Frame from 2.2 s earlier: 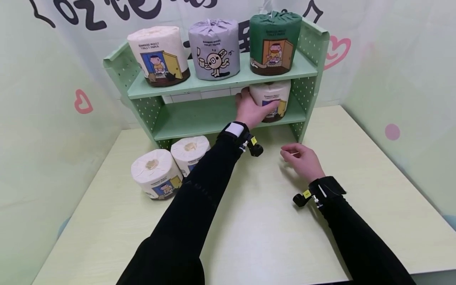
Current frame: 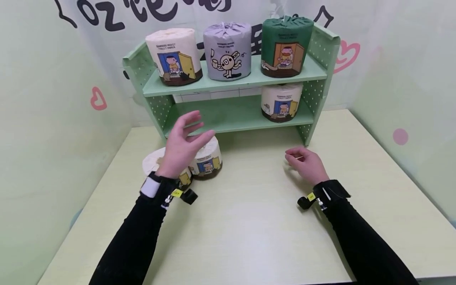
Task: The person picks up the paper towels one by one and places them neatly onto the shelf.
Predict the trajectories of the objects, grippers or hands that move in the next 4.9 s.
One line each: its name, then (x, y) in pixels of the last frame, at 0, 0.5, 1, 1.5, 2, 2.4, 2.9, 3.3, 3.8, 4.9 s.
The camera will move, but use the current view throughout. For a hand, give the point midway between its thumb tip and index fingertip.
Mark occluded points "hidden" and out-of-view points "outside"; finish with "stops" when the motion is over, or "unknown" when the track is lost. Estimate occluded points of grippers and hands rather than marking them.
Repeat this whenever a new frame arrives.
cream toilet paper roll with cartoon wrapper: (167, 169) (167, 169) (167, 169) (168, 171) (166, 172) (160, 173) (147, 166) (150, 157) (167, 143) (199, 118)
left hand: (198, 122) (145, 137) (146, 160) (154, 169) (153, 170) (148, 170) (138, 162) (141, 153) (158, 137) (188, 112)

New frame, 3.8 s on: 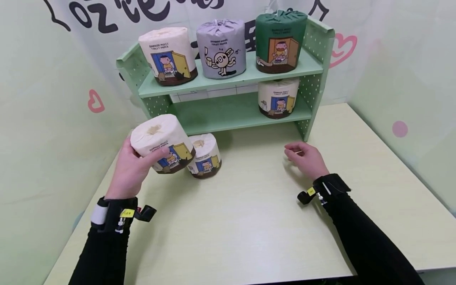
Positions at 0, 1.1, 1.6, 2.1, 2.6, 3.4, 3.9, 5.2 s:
cream toilet paper roll with cartoon wrapper: (163, 144) (195, 117) (212, 112) (224, 108) (230, 104) stops
left hand: (155, 138) (184, 112) (204, 105) (215, 98) (219, 95) (219, 95) (199, 104) (177, 146)

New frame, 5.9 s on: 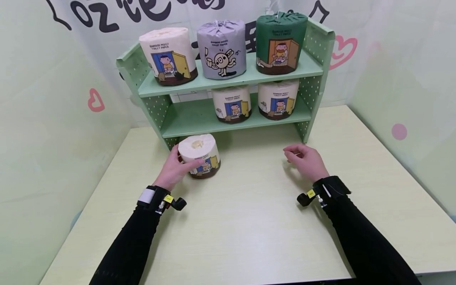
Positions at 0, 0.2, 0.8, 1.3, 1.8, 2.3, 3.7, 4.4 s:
cream toilet paper roll with cartoon wrapper: (199, 156) (199, 156) (200, 158) (198, 160) (197, 155) (190, 144) (187, 114) (189, 110)
left hand: (188, 151) (189, 152) (189, 154) (188, 155) (186, 149) (178, 137) (175, 105) (177, 97)

